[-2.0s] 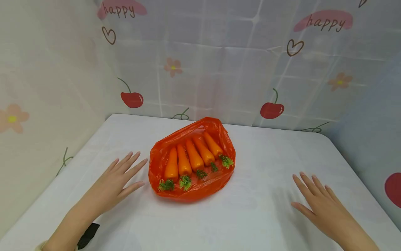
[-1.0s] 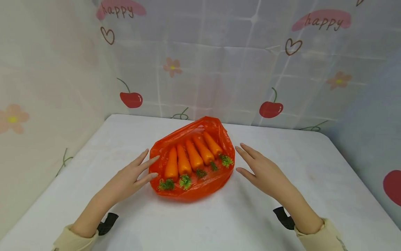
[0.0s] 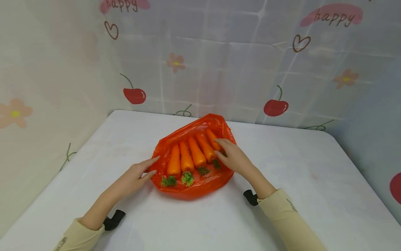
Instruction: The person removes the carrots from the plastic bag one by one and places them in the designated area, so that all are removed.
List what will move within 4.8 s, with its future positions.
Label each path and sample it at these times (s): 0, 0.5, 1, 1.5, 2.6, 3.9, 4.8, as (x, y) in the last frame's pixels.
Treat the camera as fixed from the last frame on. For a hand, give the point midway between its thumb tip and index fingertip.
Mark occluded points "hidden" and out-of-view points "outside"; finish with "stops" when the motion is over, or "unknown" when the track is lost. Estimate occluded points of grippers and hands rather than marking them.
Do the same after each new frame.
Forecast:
orange carrot with green leaves: (214, 142) (214, 141) (215, 141) (216, 142) (226, 140) (259, 155) (259, 155)
right hand: (216, 147) (218, 147) (219, 145) (221, 144) (232, 144) (268, 158) (268, 158)

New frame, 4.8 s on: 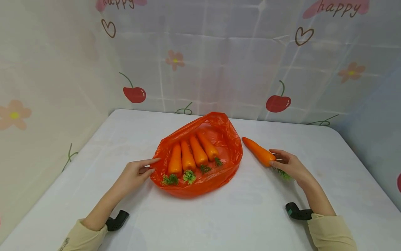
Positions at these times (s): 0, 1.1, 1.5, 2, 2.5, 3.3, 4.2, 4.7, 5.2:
right hand: (271, 155) (281, 148) (280, 145) (266, 141) (236, 140) (213, 146) stops

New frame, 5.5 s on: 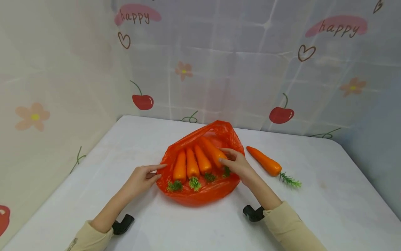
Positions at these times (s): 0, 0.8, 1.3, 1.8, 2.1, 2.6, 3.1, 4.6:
orange carrot with green leaves: (214, 153) (219, 145) (226, 133) (234, 134) (249, 136) (277, 137) (281, 144) (273, 155)
right hand: (221, 154) (227, 148) (234, 140) (243, 140) (257, 141) (285, 142) (290, 146) (283, 157)

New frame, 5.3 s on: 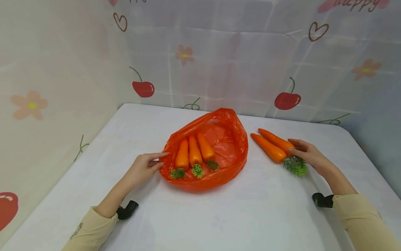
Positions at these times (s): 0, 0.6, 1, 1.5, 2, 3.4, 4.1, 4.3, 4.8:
orange carrot with green leaves: (206, 148) (206, 148) (206, 148) (206, 148) (205, 147) (211, 146) (239, 130) (250, 130) (264, 143)
right hand: (290, 144) (299, 127) (251, 128) (212, 144) (208, 150) (217, 150) (246, 136) (257, 136) (269, 145)

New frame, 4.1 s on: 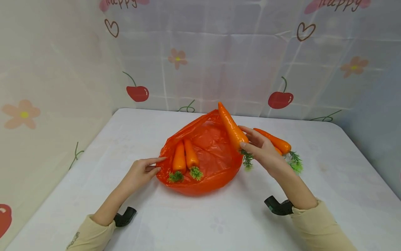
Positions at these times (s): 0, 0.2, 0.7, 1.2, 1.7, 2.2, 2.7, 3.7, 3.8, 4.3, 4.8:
orange carrot with green leaves: (234, 130) (245, 130) (259, 142) (259, 153) stops
right hand: (241, 135) (252, 135) (264, 144) (265, 155) (265, 158) (268, 159) (269, 159) (248, 148) (239, 147) (202, 151) (194, 154)

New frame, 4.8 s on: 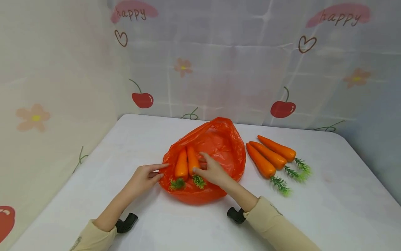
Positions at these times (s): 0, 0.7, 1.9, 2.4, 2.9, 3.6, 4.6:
orange carrot with green leaves: (193, 161) (189, 163) (190, 164) (198, 161) (214, 157) (258, 146) (298, 137)
right hand: (197, 160) (190, 163) (194, 163) (204, 162) (221, 160) (265, 149) (307, 141)

